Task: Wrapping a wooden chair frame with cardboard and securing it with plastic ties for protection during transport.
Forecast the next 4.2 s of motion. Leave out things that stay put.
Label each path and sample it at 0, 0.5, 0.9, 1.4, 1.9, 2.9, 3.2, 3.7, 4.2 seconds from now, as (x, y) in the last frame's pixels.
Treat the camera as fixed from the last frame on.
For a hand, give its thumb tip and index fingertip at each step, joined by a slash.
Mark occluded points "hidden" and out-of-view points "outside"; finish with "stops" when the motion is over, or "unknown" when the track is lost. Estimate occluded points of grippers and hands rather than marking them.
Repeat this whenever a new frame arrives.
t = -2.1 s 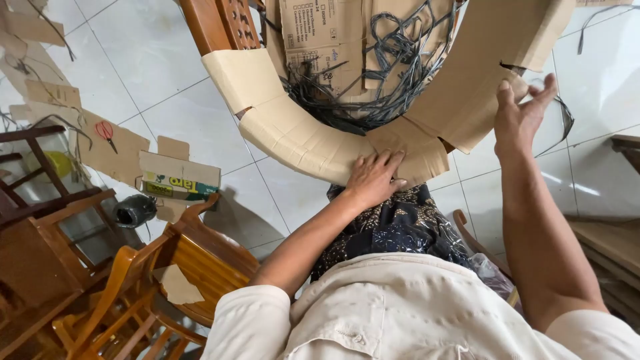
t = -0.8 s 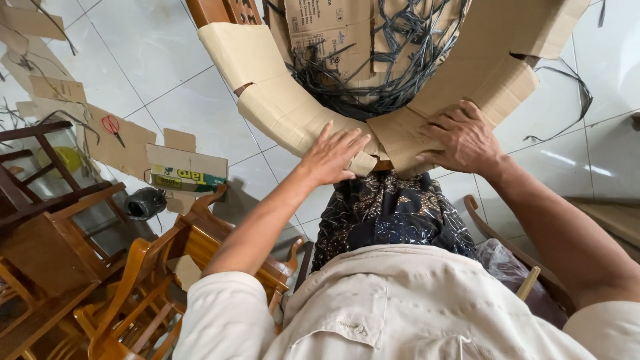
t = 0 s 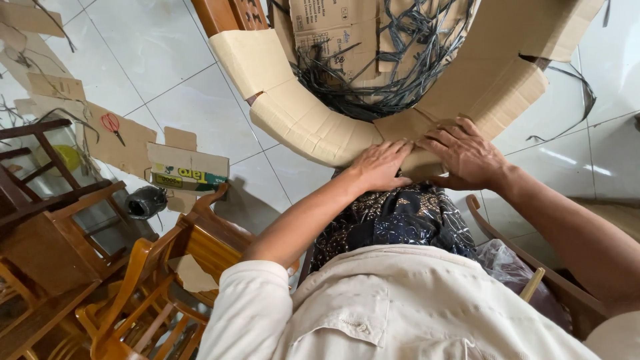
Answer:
light tan creased cardboard strip: (293, 115) (299, 125) (300, 132) (299, 128) (298, 128) (290, 111) (276, 85) stops
large brown cardboard sheet: (488, 70) (492, 44) (485, 36) (494, 27) (475, 39) (484, 60) (496, 68) (494, 67) (487, 84)
dark gray plastic tie: hidden hidden hidden hidden (420, 58) (489, 42) (457, 94) (344, 111) (363, 64)
left hand: (408, 183)/(411, 145) (412, 170)/(408, 147) (416, 169)/(408, 145) (411, 168)/(404, 141) (411, 166)/(404, 141) (412, 155)/(404, 141) (391, 99)/(391, 111) (375, 30)/(387, 53) (347, 59)/(351, 92)
right hand: (424, 184)/(417, 144) (422, 87)/(418, 84) (420, 68)/(413, 66) (423, 74)/(417, 70) (418, 78)/(421, 81) (510, 85)/(505, 88) (470, 129)/(464, 120) (381, 159)/(384, 143) (357, 107)/(364, 73)

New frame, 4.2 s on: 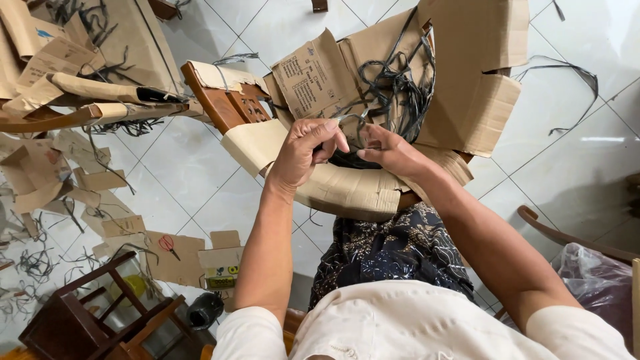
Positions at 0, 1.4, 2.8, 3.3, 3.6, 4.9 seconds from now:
dark gray plastic tie: (352, 120) (423, 127) (439, 143) hidden hidden (436, 176)
left hand: (335, 120)/(347, 142) (366, 134)/(366, 148) (414, 143)/(415, 144) (401, 141)/(399, 149) (403, 158)/(397, 162) (411, 155)/(404, 166)
right hand: (361, 154)/(357, 128) (489, 118)/(485, 117) (466, 144)/(465, 151) (525, 170)/(517, 174) (493, 182)/(486, 182) (441, 197)/(434, 200)

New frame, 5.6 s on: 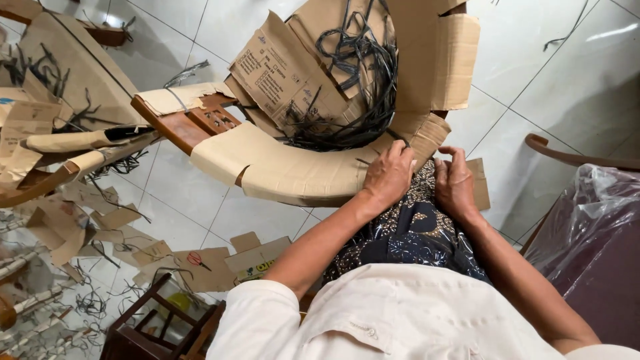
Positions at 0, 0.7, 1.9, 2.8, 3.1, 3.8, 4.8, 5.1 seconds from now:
dark gray plastic tie: (397, 137) (401, 146) (439, 142) (431, 143) (440, 146) (427, 142) (419, 150) (420, 146)
left hand: (412, 163)/(409, 161) (449, 173)/(440, 175) (428, 145)/(429, 141) (442, 158)/(435, 160) (439, 152)/(429, 160) (436, 138)/(431, 153) (415, 158)/(412, 151) (402, 146)/(396, 147)
right hand: (438, 162)/(439, 152) (422, 176)/(412, 152) (457, 152)/(452, 139) (432, 152)/(430, 140) (448, 146)/(447, 146) (426, 162)/(430, 123) (423, 153)/(423, 150) (442, 148)/(445, 150)

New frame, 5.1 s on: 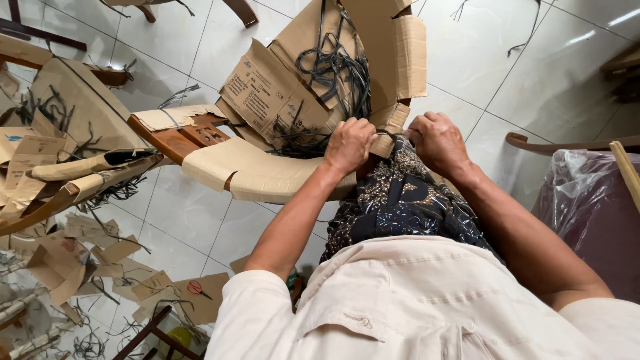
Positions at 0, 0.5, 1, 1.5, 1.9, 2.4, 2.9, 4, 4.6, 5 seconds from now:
light tan creased cardboard strip: (262, 174) (262, 174) (262, 174) (262, 174) (262, 174) (262, 174) (262, 174) (268, 175) (275, 178) (270, 176)
dark gray plastic tie: (390, 134) (408, 137) (393, 116) (389, 120) (393, 114) (389, 126) (388, 130) stops
left hand: (375, 137)/(369, 138) (393, 117)/(396, 120) (399, 133)/(397, 131) (391, 119)/(391, 120) (388, 135)/(381, 117) (384, 133)/(380, 117) (385, 137)/(382, 135) (374, 174)/(357, 151) (337, 200)/(327, 180) (333, 191)/(327, 175)
right hand: (409, 133)/(413, 135) (438, 142)/(437, 152) (403, 115)/(396, 114) (390, 131)/(393, 125) (392, 122)/(397, 118) (391, 134)/(389, 133) (387, 134)/(386, 132) (456, 156)/(456, 157) (440, 145)/(437, 144) (356, 186)/(348, 171)

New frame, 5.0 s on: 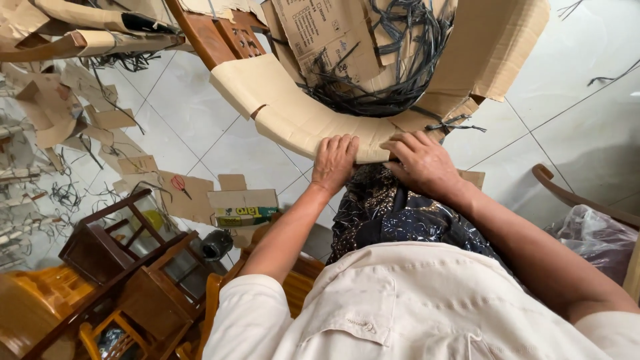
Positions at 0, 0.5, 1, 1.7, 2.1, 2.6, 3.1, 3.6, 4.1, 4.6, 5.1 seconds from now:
light tan creased cardboard strip: (300, 117) (288, 116) (283, 115) (279, 117) (285, 120) (309, 121) (333, 128) (327, 128) (323, 124) (321, 113) (312, 101)
left hand: (354, 156)/(355, 138) (301, 151)/(305, 135) (291, 139)/(296, 138) (268, 145)/(281, 139) (264, 145)/(282, 139) (317, 169)/(328, 148) (366, 176)/(362, 136) (358, 154)/(355, 145) (376, 158)/(378, 137) (373, 149)/(376, 129) (366, 141)/(369, 128)
right hand: (384, 165)/(383, 147) (360, 166)/(353, 142) (354, 160)/(355, 171) (350, 146)/(361, 161) (361, 156)/(364, 165) (399, 122)/(400, 128) (412, 144)/(417, 158) (389, 157)/(388, 135) (385, 154)/(383, 134) (415, 62)/(412, 60) (408, 83)/(410, 83)

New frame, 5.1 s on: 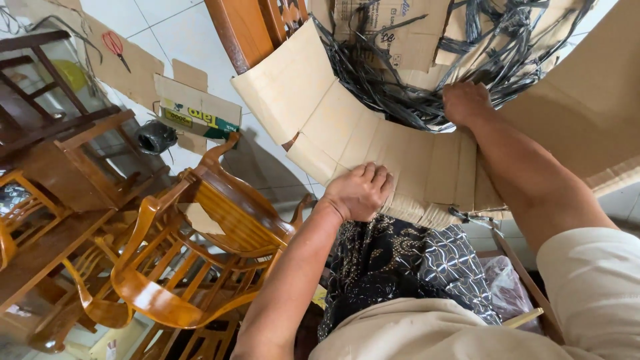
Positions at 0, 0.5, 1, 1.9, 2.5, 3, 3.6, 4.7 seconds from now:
light tan creased cardboard strip: (345, 143) (351, 144) (345, 145) (342, 137) (342, 142) (340, 140) (369, 161) (400, 190)
dark gray plastic tie: (460, 78) (423, 76) (393, 140) (394, 172) (404, 136) (394, 157) hidden hidden
left hand: (381, 193)/(389, 176) (381, 196)/(389, 179) (381, 200)/(387, 189) (384, 166)/(408, 164) (402, 160)/(380, 167) (423, 148)/(413, 140) (414, 138)/(403, 134) (409, 140)/(406, 136)
right hand: (447, 103)/(449, 101) (452, 85)/(453, 79) (398, 193)/(406, 174) (398, 197)/(398, 189) (399, 177)/(424, 159) (386, 167)/(389, 173) (370, 207)/(374, 205) (398, 249)/(397, 241)

